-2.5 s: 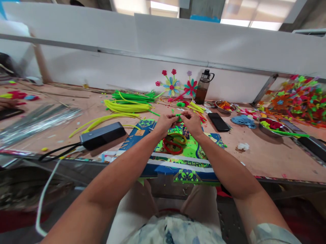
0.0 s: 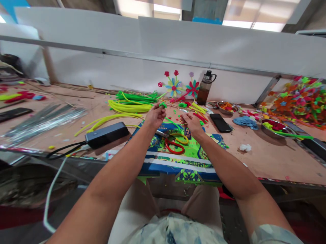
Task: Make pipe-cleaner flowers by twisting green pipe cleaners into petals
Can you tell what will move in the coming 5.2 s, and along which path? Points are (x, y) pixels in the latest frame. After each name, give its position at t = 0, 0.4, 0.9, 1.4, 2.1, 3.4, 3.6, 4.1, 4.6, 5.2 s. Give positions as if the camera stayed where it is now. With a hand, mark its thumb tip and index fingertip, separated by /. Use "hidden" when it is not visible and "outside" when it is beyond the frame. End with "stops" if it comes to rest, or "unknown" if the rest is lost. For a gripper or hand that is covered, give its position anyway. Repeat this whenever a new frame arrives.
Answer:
small green pipe-cleaner flower: (163, 105) (181, 119) (181, 119) (181, 118) (182, 119) (180, 120) (181, 119) (168, 112) (168, 113) (178, 121)
left hand: (168, 108)/(164, 107) (180, 122)/(181, 118) (180, 122)/(181, 120) (182, 119)/(179, 119) (183, 119)/(180, 120) (182, 122)/(181, 120) (183, 120)/(180, 120) (168, 115)/(167, 112) (170, 115)/(168, 112) (181, 124)/(177, 120)
right hand: (182, 114)/(181, 118) (181, 116)/(183, 118) (181, 117)/(185, 119) (180, 120)/(183, 117) (183, 121)/(184, 120) (180, 120)/(184, 121) (180, 120)/(183, 119) (212, 105)/(214, 107) (201, 115)/(199, 114) (186, 130)/(183, 131)

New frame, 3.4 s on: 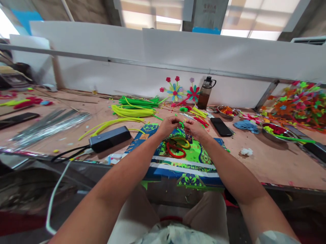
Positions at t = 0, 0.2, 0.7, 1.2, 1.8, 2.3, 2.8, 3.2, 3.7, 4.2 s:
small green pipe-cleaner flower: (181, 124) (182, 124) (169, 116) (169, 117) (179, 125) (178, 122) (183, 124) (184, 127) (185, 124) (183, 120)
left hand: (183, 126)/(182, 124) (184, 124)/(181, 124) (170, 119)/(168, 117) (171, 119)/(169, 117) (182, 128)/(178, 124) (181, 124)/(176, 122) (187, 127)/(183, 125) (188, 128)/(184, 127) (187, 125)/(184, 125) (184, 121)/(180, 121)
right hand: (181, 124)/(185, 125) (181, 124)/(184, 123) (212, 109)/(215, 111) (201, 119)/(200, 118) (187, 134)/(185, 135) (187, 133)/(184, 133) (185, 123)/(186, 126) (185, 126)/(186, 127) (186, 124)/(188, 126) (187, 122)/(188, 123)

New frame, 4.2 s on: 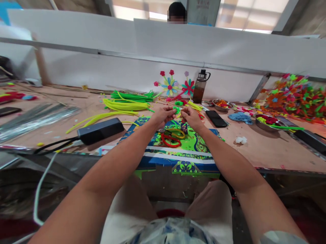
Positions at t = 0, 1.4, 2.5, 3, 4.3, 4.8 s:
small green pipe-cleaner flower: (177, 110) (163, 97) (171, 104) (171, 104) (163, 102) (167, 102)
scissors with red and yellow handles: (170, 137) (183, 113) (179, 114) (180, 115) (182, 120) (169, 138)
left hand: (178, 111)/(175, 111) (165, 98)/(161, 96) (173, 106)/(171, 104) (173, 108)/(170, 105) (164, 104)/(161, 103) (169, 104)/(165, 103)
right hand: (181, 112)/(182, 114) (178, 117)/(177, 109) (176, 116)/(175, 106) (175, 116)/(174, 107) (180, 121)/(182, 122) (165, 138)/(164, 134)

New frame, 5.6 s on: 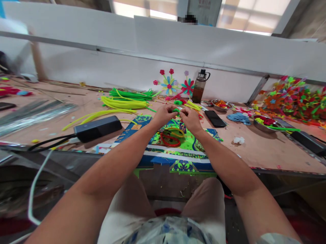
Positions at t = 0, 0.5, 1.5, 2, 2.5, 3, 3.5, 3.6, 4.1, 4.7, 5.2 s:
right hand: (180, 113)/(180, 115) (182, 113)/(182, 116) (181, 113)/(181, 117) (180, 116)/(181, 119) (181, 116)/(181, 119) (179, 117)/(179, 122) (182, 66)/(186, 57) (180, 63)/(181, 58) (181, 111)/(180, 114) (178, 113)/(178, 114) (177, 115)/(176, 113)

